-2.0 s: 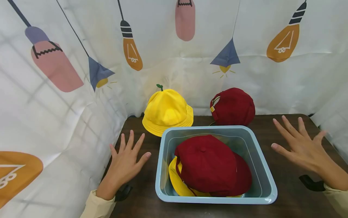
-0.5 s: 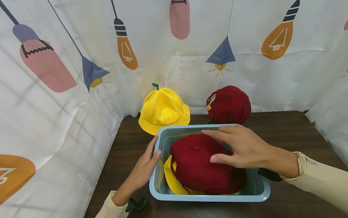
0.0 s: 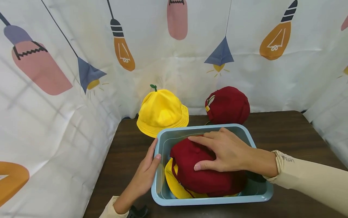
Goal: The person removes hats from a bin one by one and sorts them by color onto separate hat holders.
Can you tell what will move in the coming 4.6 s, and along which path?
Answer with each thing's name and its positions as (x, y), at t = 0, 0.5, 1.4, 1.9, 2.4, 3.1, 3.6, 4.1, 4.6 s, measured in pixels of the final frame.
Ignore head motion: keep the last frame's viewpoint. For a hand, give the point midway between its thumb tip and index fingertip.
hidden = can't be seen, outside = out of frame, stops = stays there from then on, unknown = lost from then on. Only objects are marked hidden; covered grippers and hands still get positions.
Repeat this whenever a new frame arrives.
dark red baseball cap: (206, 170) (205, 170) (203, 171) (203, 171) (206, 169) (212, 158) (221, 144) (230, 128) (243, 113)
right hand: (187, 155) (184, 154) (188, 164) (192, 165) (194, 153) (211, 133) (228, 117) (243, 97) (257, 77)

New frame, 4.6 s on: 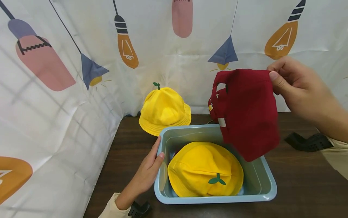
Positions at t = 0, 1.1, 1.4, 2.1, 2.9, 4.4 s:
dark red baseball cap: (249, 113) (255, 85) (243, 85) (236, 97) (235, 99) (237, 105)
right hand: (264, 77) (266, 57) (251, 58) (232, 72) (234, 76) (241, 84)

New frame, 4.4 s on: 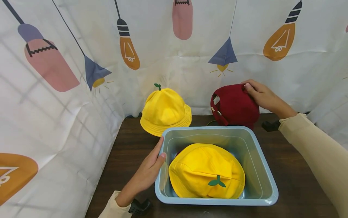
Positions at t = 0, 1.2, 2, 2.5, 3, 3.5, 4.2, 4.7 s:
left hand: (159, 145) (214, 90) (224, 97) (223, 96) (224, 97) (224, 97) (223, 97) (220, 96)
right hand: (240, 85) (255, 99) (251, 105) (247, 108) (247, 109) (246, 115) (244, 115) (249, 111)

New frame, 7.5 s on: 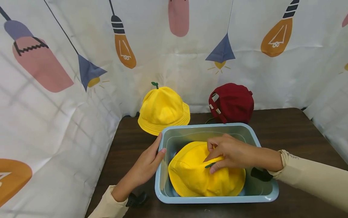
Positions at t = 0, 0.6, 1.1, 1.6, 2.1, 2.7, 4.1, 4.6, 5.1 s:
yellow hat with green sprout: (206, 171) (208, 167) (216, 155) (201, 120) (183, 102) (162, 83) (161, 109) (164, 108) (164, 108)
left hand: (158, 141) (158, 141) (157, 141) (157, 140) (157, 141) (157, 141) (157, 141) (135, 102) (139, 92)
right hand: (203, 170) (209, 158) (217, 131) (200, 94) (179, 74) (153, 55) (148, 84) (168, 85) (170, 91)

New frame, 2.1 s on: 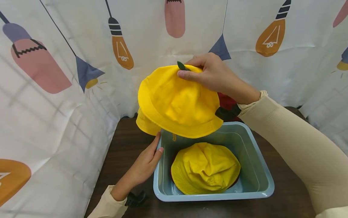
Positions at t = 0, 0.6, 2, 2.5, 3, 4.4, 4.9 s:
yellow hat with green sprout: (180, 102) (160, 84) (158, 109) (161, 108) stops
left hand: (155, 140) (155, 141) (155, 140) (133, 102) (137, 92) (140, 100) unknown
right hand: (175, 74) (150, 56) (146, 85) (165, 85) (167, 91) (168, 107) (167, 107)

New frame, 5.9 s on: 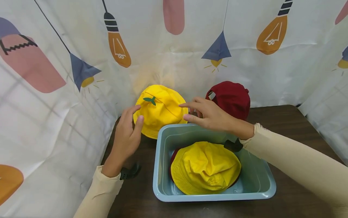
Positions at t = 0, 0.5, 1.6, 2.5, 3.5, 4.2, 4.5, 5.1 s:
plain yellow bucket hat: (206, 168) (206, 168) (205, 170) (211, 159) (199, 107) (171, 92) (160, 88) (153, 98)
left hand: (136, 112) (151, 135) (155, 142) stops
right hand: (177, 113) (193, 159) (200, 165) (208, 141) (204, 79) (168, 63) (153, 60) (147, 73)

